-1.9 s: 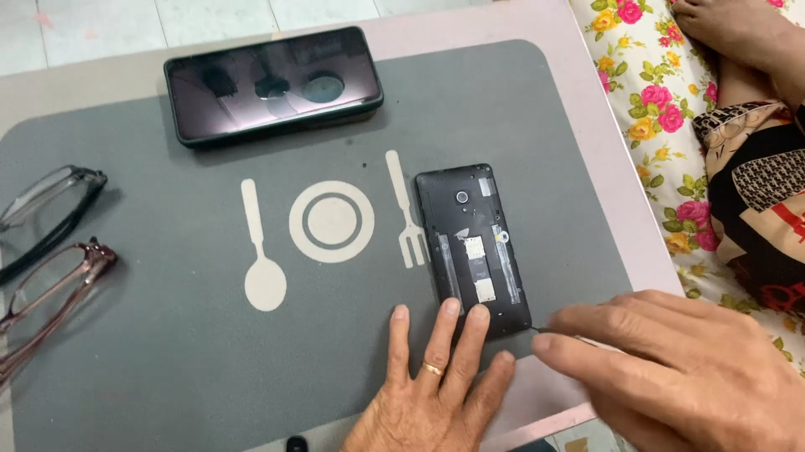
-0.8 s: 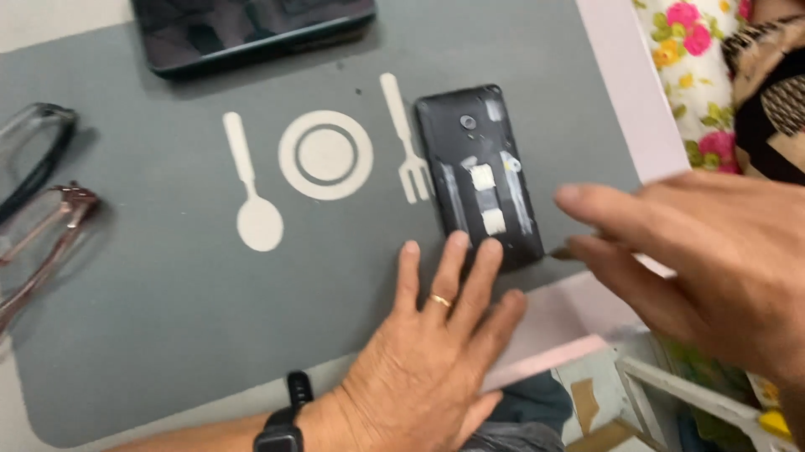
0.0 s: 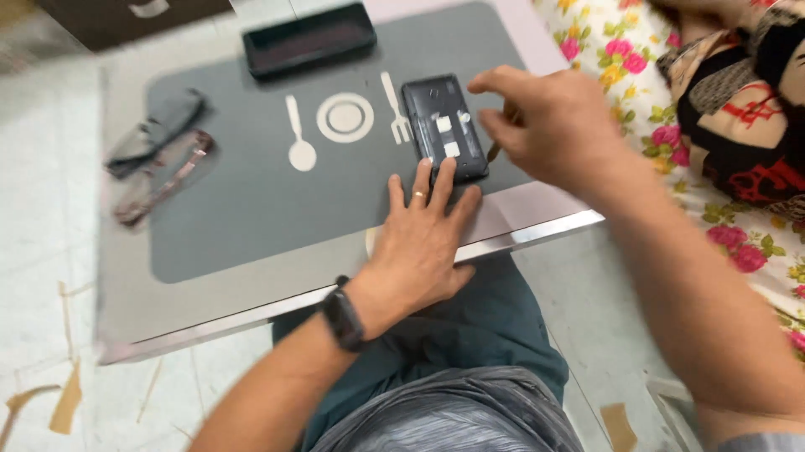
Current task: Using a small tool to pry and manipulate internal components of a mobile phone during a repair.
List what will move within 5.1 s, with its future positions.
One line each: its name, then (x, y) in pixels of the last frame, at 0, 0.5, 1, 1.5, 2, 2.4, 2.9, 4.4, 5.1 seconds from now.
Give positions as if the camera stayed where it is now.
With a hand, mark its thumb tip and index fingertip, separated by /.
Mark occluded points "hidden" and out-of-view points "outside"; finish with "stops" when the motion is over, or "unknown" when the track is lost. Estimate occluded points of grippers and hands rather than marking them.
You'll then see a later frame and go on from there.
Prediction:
small brass precision screwdriver: (506, 133) (500, 149) (494, 163) (494, 171) (495, 171) (494, 166) (509, 156) (498, 165) (507, 160)
left hand: (463, 267)/(471, 187) (478, 279)/(473, 207) (482, 275)/(475, 208) (486, 279)/(475, 211) (487, 278)/(477, 210) (486, 278)/(476, 208) (477, 270)/(474, 204) stops
right hand: (491, 110)/(476, 83) (493, 149)/(465, 105) (491, 147)/(473, 117) (498, 158)/(467, 117) (497, 157)/(472, 122) (500, 160)/(472, 126) (501, 150)/(485, 117) (492, 164)/(459, 129) (503, 154)/(481, 123)

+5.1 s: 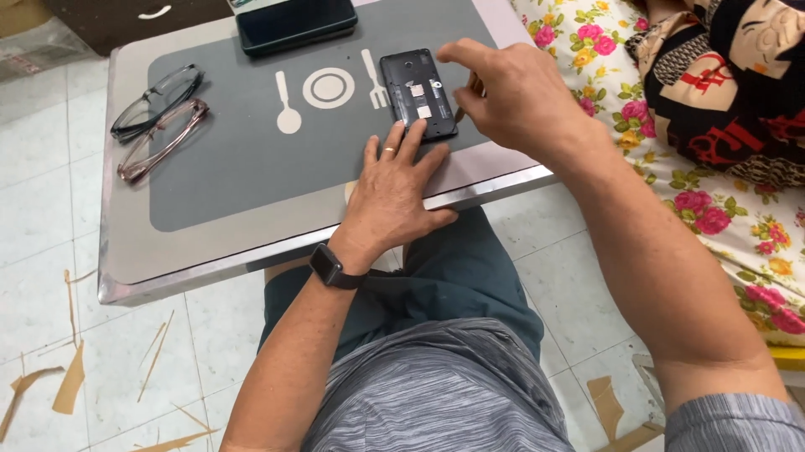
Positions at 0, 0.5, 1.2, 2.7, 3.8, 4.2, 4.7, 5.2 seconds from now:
left hand: (450, 217)/(445, 152) (450, 218)/(446, 152) (450, 218)/(444, 152) (446, 216)/(439, 152) (443, 218)/(441, 150) (440, 219)/(441, 151) (440, 217)/(437, 151) (433, 216)/(438, 147)
right hand: (468, 86)/(444, 51) (462, 74)/(460, 61) (468, 80)/(438, 49) (463, 88)/(430, 55) (459, 81)/(441, 58) (450, 86)/(437, 51) (450, 92)/(428, 59) (448, 79)/(436, 53)

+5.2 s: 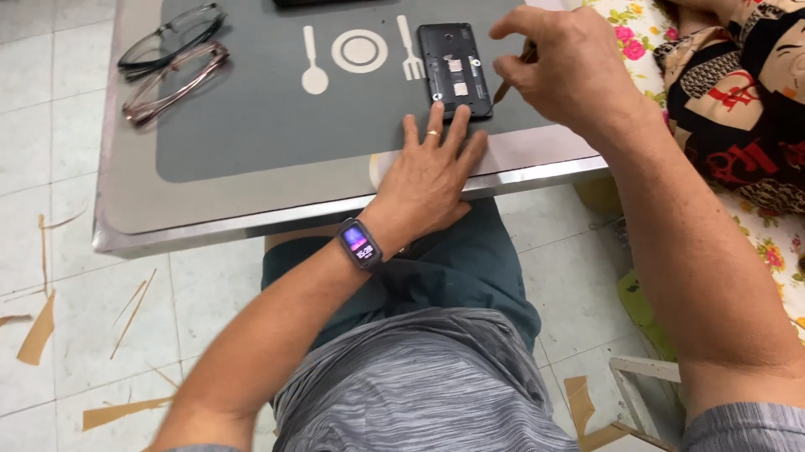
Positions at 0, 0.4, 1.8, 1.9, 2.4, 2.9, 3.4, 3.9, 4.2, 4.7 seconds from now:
small brass precision screwdriver: (518, 67) (519, 70) hidden hidden (531, 57) (558, 102) (540, 64) (533, 67) (534, 59) (544, 59)
left hand: (463, 202)/(480, 130) (446, 199)/(459, 143) unknown
right hand: (506, 58)/(498, 27) (503, 69)/(494, 38) (549, 56)/(524, 8) (542, 50)/(526, 9) (517, 52)/(511, 35) (550, 129)/(541, 73) (526, 89)/(526, 36) (530, 69)/(534, 62) (533, 60)/(525, 46) (538, 79)/(525, 34)

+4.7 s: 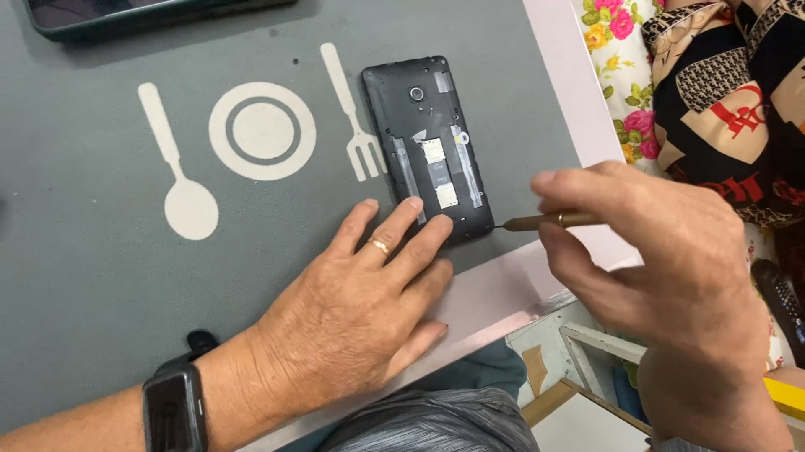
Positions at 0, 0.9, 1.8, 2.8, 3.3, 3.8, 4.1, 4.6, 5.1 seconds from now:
small brass precision screwdriver: (570, 220) (571, 224) outside (534, 38) (566, 103) (556, 105) (552, 107) (554, 108) (520, 84)
left hand: (445, 330)/(445, 266) (447, 332)/(445, 268) (433, 325)/(433, 272) (430, 320)/(430, 264) (440, 323)/(441, 271) stops
right hand: (554, 231)/(545, 181) (538, 220)/(556, 178) outside (539, 29)/outside (567, 101)/(615, 31) (558, 104)/(602, 33) (552, 106)/(595, 35) (548, 113)/(595, 37) (517, 101)/(490, 21)

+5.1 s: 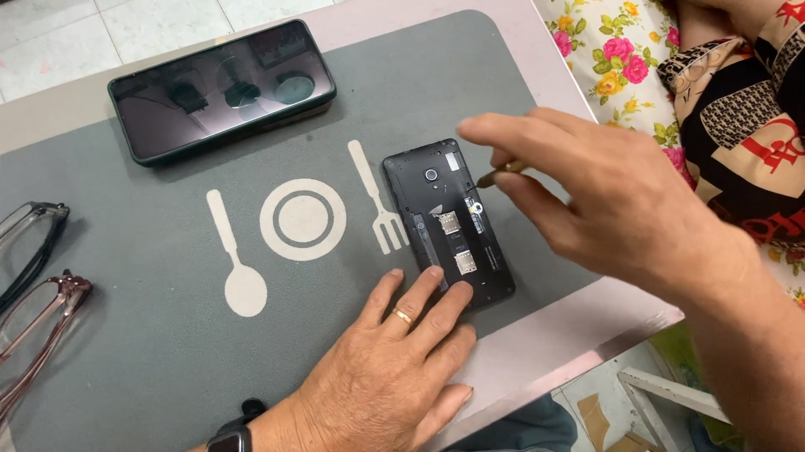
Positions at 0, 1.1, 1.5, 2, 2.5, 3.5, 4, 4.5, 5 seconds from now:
small brass precision screwdriver: (512, 168) (472, 137) (467, 148) (462, 159) (465, 141) (459, 165) (484, 132) (473, 151) (480, 145)
left hand: (471, 392)/(468, 338) (490, 370)/(469, 318) (492, 371)/(472, 320) (490, 371)/(468, 318) (486, 371)/(463, 322) (486, 369)/(466, 316) (487, 369)/(467, 317) stops
right hand: (513, 180)/(475, 124) (473, 136)/(439, 97) (479, 129)/(463, 98) (482, 95)/(484, 99) (468, 119)/(446, 77) (456, 127)/(437, 110) (462, 133)/(461, 75) (481, 130)/(437, 106) (474, 114)/(482, 114)

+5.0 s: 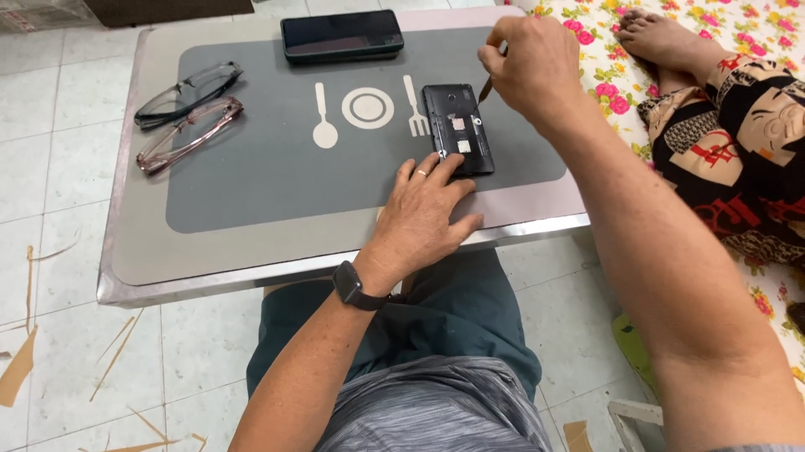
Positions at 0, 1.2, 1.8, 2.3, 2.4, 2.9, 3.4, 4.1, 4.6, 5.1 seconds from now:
small brass precision screwdriver: (493, 73) (490, 69) (491, 70) (488, 80) (487, 81) (484, 90) stops
right hand: (491, 49)/(496, 50) (494, 61)/(476, 34) (490, 50)/(484, 49) (488, 59)/(463, 32) (483, 58)/(463, 39) (488, 66)/(478, 48) (489, 64)/(480, 51) (490, 69)/(477, 49) (492, 64)/(486, 41) (492, 60)/(485, 44)

